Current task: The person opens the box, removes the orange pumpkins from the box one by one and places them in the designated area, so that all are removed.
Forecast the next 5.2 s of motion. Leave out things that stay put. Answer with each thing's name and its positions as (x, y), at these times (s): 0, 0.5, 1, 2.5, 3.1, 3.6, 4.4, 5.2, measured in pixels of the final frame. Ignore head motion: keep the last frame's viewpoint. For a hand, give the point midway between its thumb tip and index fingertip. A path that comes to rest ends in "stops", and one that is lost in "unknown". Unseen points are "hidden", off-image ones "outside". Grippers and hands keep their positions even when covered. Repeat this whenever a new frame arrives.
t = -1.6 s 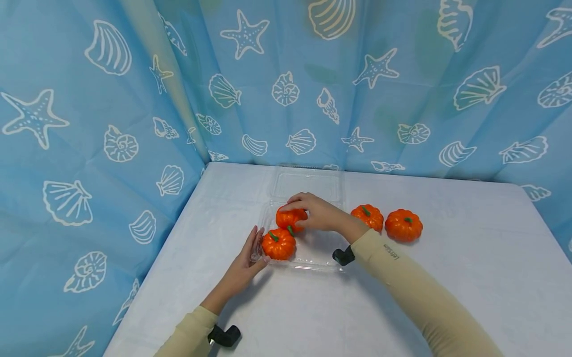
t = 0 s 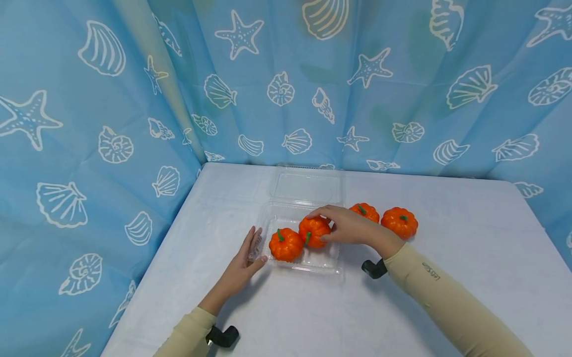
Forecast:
small orange pumpkin: (315, 232) (314, 233) (315, 233) (327, 225) (339, 226) (353, 228) (366, 245) (363, 246)
right hand: (317, 227) (317, 227) (317, 227) (333, 220) (348, 221) (362, 224) (375, 240) (373, 241)

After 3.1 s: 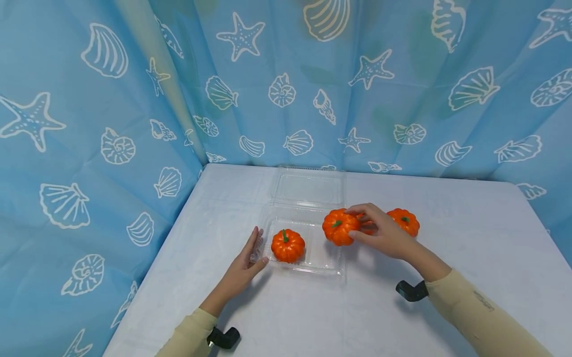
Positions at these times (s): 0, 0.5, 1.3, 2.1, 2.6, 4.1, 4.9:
small orange pumpkin: (341, 227) (355, 229) (367, 246) (364, 247) (365, 248) (359, 248) (359, 248)
right hand: (349, 222) (364, 225) (376, 242) (374, 243) (376, 243) (350, 224) (319, 205)

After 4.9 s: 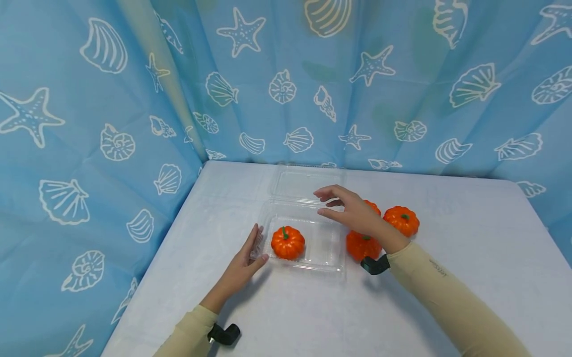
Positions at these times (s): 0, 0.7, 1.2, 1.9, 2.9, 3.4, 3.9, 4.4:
small orange pumpkin: (288, 243) (288, 243) (288, 242) (297, 233) (299, 232) (300, 228) (310, 224) (326, 221)
right hand: (320, 203) (293, 221) (289, 233) (300, 226) (305, 227) (305, 224) (315, 219) (333, 217)

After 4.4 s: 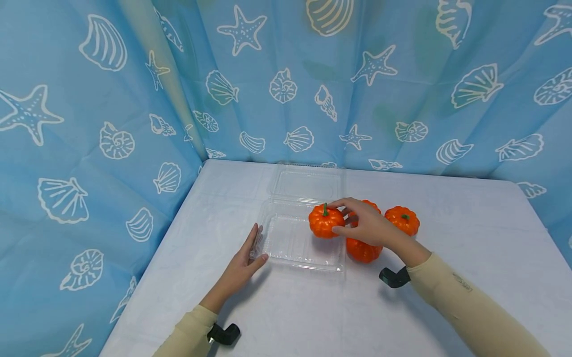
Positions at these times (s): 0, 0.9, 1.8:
small orange pumpkin: (326, 221) (372, 223) (402, 244)
right hand: (332, 218) (379, 220) (407, 241)

